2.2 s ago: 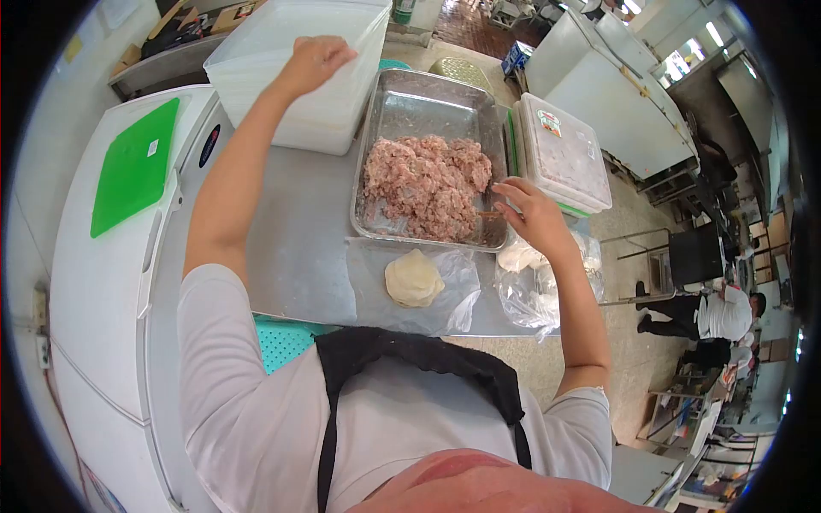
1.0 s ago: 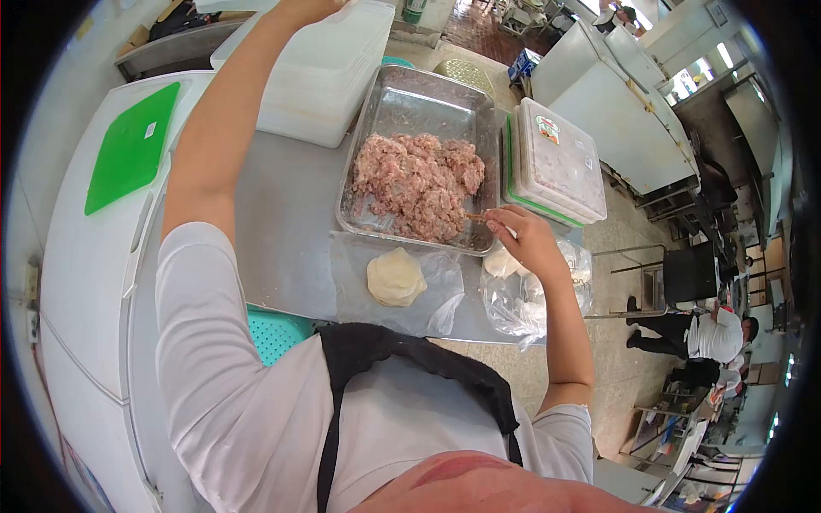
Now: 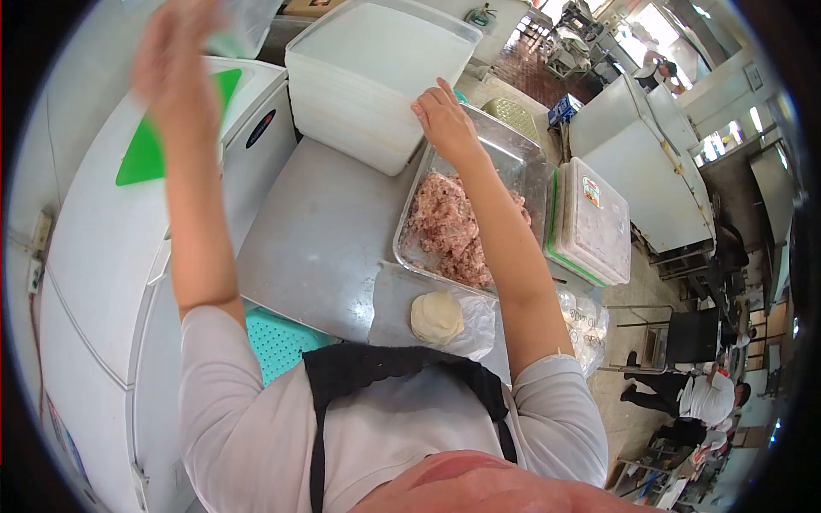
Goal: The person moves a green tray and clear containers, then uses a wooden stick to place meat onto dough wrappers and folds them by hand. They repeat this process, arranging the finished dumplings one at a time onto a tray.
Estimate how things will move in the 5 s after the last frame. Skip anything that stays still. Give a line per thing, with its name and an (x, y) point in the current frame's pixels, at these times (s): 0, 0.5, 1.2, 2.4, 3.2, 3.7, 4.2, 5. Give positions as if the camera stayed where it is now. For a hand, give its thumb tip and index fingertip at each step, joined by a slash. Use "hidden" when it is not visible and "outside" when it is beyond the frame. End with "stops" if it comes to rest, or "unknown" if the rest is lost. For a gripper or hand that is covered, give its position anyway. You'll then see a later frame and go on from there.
clear plastic tray: (237, 23) (231, 257) (210, 256) (312, 241) stops
wooden stick: (518, 266) (518, 266) (518, 266) (518, 266) (518, 266) (500, 264) (499, 275) (503, 277)
left hand: (188, 17)/outside (125, 266)/(140, 261) (107, 304)/(120, 305) (353, 325)/(354, 312) (420, 110)/(396, 94) (415, 111)/(389, 99) (414, 220)/(389, 190) (404, 107)/(398, 85)
right hand: (414, 103)/(420, 100) (413, 102)/(420, 98) (403, 99)/(411, 94) (475, 225)/(474, 201) (536, 311)/(538, 295) (533, 277)/(531, 275) (532, 290)/(528, 290) (517, 295)/(516, 297)

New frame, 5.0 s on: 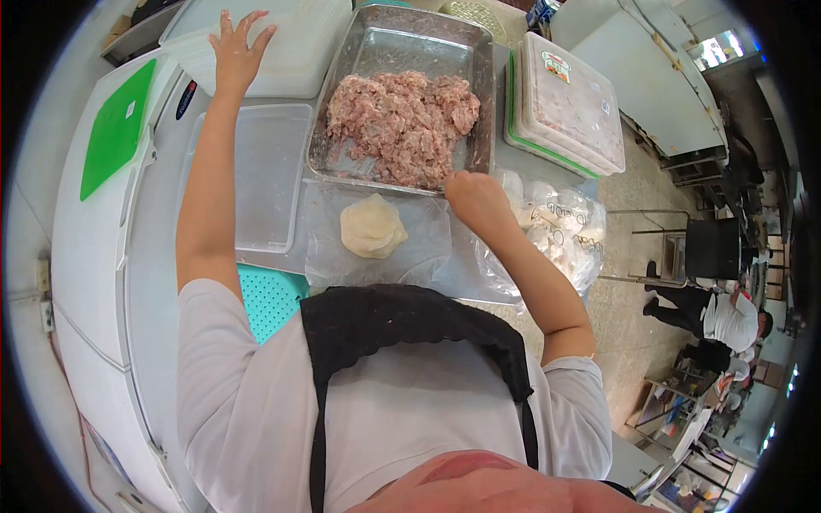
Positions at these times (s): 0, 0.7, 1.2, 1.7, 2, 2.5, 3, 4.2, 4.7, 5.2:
wooden stick: (452, 172) (455, 174) (487, 190) stops
stack of round dough wrappers: (372, 226) (371, 228) (374, 228) (373, 223) (334, 219) (360, 175) (337, 224) (395, 230) (380, 230) (383, 230)
left hand: (273, 24)/(261, 8) (361, 244)/(359, 214) (373, 239)/(359, 218) (349, 217)/(339, 195) (325, 221)/(314, 198) (327, 149)/(390, 161) (331, 163)/(393, 188) (358, 232)/(356, 210) stops
right hand: (460, 188)/(462, 191) (468, 171)/(473, 166) (399, 253)/(397, 231) (387, 229)/(380, 215) (404, 257)/(396, 224) (373, 172)/(379, 155) (344, 222)/(337, 197) (440, 224)/(437, 207) (414, 212)/(409, 198) (452, 233)/(452, 212)

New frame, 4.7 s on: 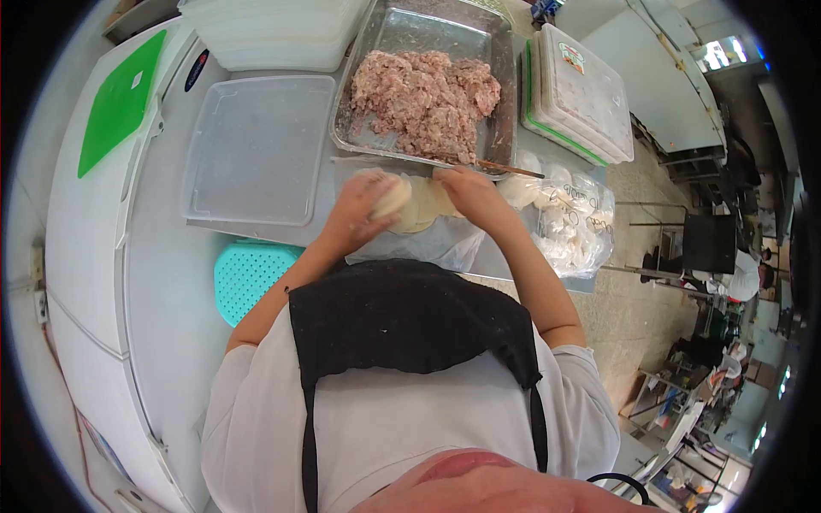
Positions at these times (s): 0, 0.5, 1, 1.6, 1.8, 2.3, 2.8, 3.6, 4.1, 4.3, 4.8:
wooden stick: (509, 169) (509, 169) (509, 169) (509, 169) (509, 169) (478, 160) (470, 160) (478, 142) (435, 100) (420, 88) (434, 142)
dough wrapper / meat dumpling: hidden hidden hidden hidden hidden hidden hidden (369, 183) (373, 155) (405, 141) (411, 137)
left hand: (390, 204)/(389, 176) (383, 206)/(384, 182) (393, 200)/(395, 177) (356, 191)/(351, 177) (368, 196)/(365, 183) (368, 182)/(372, 163) (373, 193)/(371, 182) (369, 198)/(363, 193) (366, 131)/(379, 127) (390, 115)/(407, 113) (390, 121)/(406, 111)
right hand: (443, 185)/(438, 171) (475, 209)/(475, 189) (443, 196)/(440, 183) (430, 196)/(425, 177) (422, 212)/(415, 196) (488, 161)/(490, 159) (484, 165)/(486, 167) (492, 144)/(494, 146) (477, 124)/(467, 106) (463, 123)/(455, 99) (476, 170)/(469, 152)

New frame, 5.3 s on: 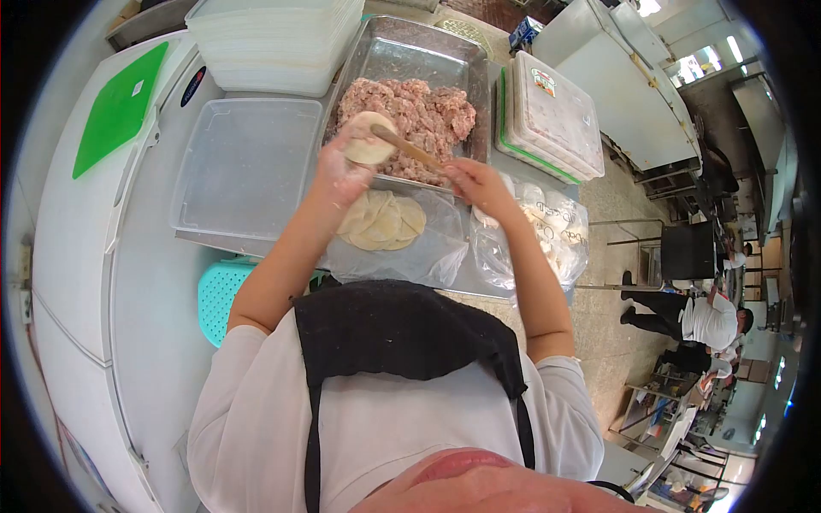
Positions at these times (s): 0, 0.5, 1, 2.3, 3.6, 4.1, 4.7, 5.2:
wooden stick: (408, 149) (424, 177) (405, 174) (379, 130) (446, 141) (453, 141) (458, 146) (479, 146)
dough wrapper / meat dumpling: (368, 139) (315, 150) (302, 140) (328, 129) (393, 121) (399, 130) (419, 134) (405, 139)
left hand: (349, 121)/(368, 112) (298, 131)/(313, 123) (268, 120)/(301, 114) (299, 107)/(326, 101) (359, 91)/(395, 95) (382, 86)/(404, 91) (432, 146)/(434, 121) (430, 155)/(419, 124)
right hand: (450, 164)/(446, 170) (443, 183)/(448, 185) (434, 179)/(437, 183) (396, 147)/(398, 153) (479, 163)/(479, 156) (484, 161)/(483, 153) (486, 159)/(474, 148) (505, 160)/(499, 155)

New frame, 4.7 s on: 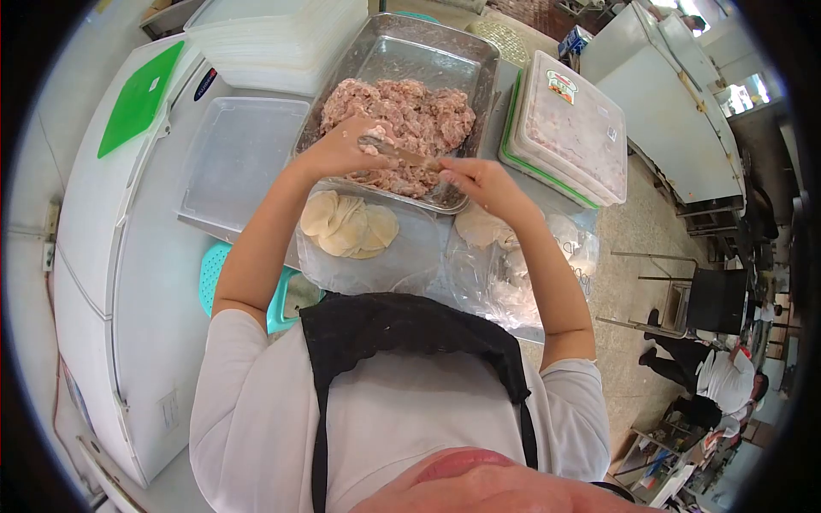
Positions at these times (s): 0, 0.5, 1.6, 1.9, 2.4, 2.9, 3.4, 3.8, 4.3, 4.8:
wooden stick: (403, 155) (440, 155) (380, 149) (382, 148) (391, 159) (390, 176) (353, 160) (370, 153) (364, 152) (371, 147)
dough wrapper / meat dumpling: (373, 141) (353, 147) (273, 124) (292, 110) (298, 115) stops
dough wrapper / meat dumpling: hidden hidden hidden hidden (315, 209) (320, 209) (315, 211) (321, 206) (351, 134) (332, 132)
left hand: (386, 154)/(392, 126) (375, 165)/(374, 130) (278, 135)/(277, 115) (295, 118)/(291, 93) (288, 174)/(288, 147) (307, 212)/(307, 194) (305, 203)/(309, 196) (301, 174)/(311, 174) (331, 111)/(354, 112) (292, 95)/(338, 100)
right hand: (445, 171)/(439, 157) (476, 173)/(474, 167) (387, 162)/(397, 152) (388, 174)/(399, 168) (425, 181)/(430, 179) (420, 179)/(424, 182) (371, 158)/(383, 161) (374, 160)/(374, 172) (374, 159)/(365, 164) (412, 174)/(417, 161)

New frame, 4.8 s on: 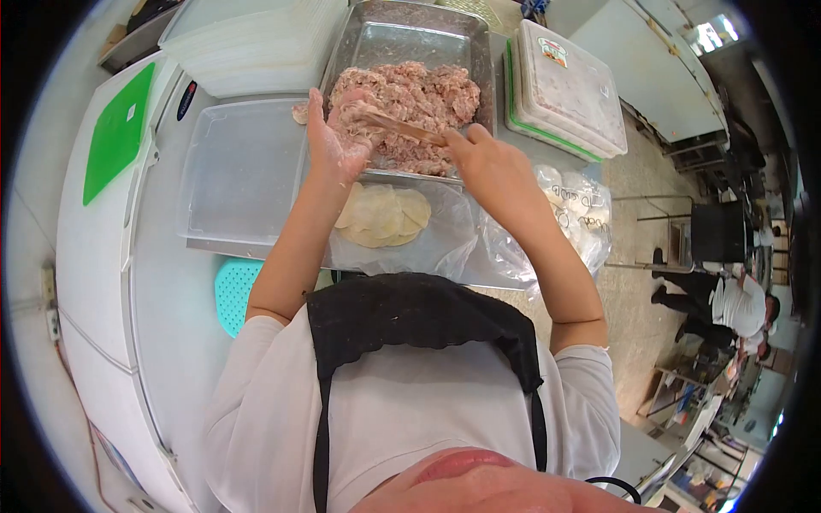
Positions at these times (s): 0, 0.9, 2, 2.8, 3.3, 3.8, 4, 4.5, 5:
wooden stick: (408, 131) (400, 141) (459, 127) (315, 148) (394, 156) (411, 136) (353, 130) (431, 166) (431, 169)
dough wrapper / meat dumpling: (355, 122) (349, 131) (377, 140) (289, 137) (264, 123) (286, 111) stops
left hand: (311, 89)/(359, 89) (372, 139)/(366, 111) (400, 141)/(389, 110) (313, 160)/(311, 121) (270, 133)/(267, 106) (294, 119)/(282, 89) (356, 155)/(350, 103) (382, 221)/(378, 209) (385, 216)/(379, 208)
right hand: (456, 152)/(456, 140) (427, 148)/(420, 135) (495, 146)/(490, 137) (357, 167)/(358, 151) (409, 170)/(420, 158) (440, 166)/(447, 161) (395, 148)/(398, 145) (457, 174)/(461, 175) (454, 176)/(458, 177)

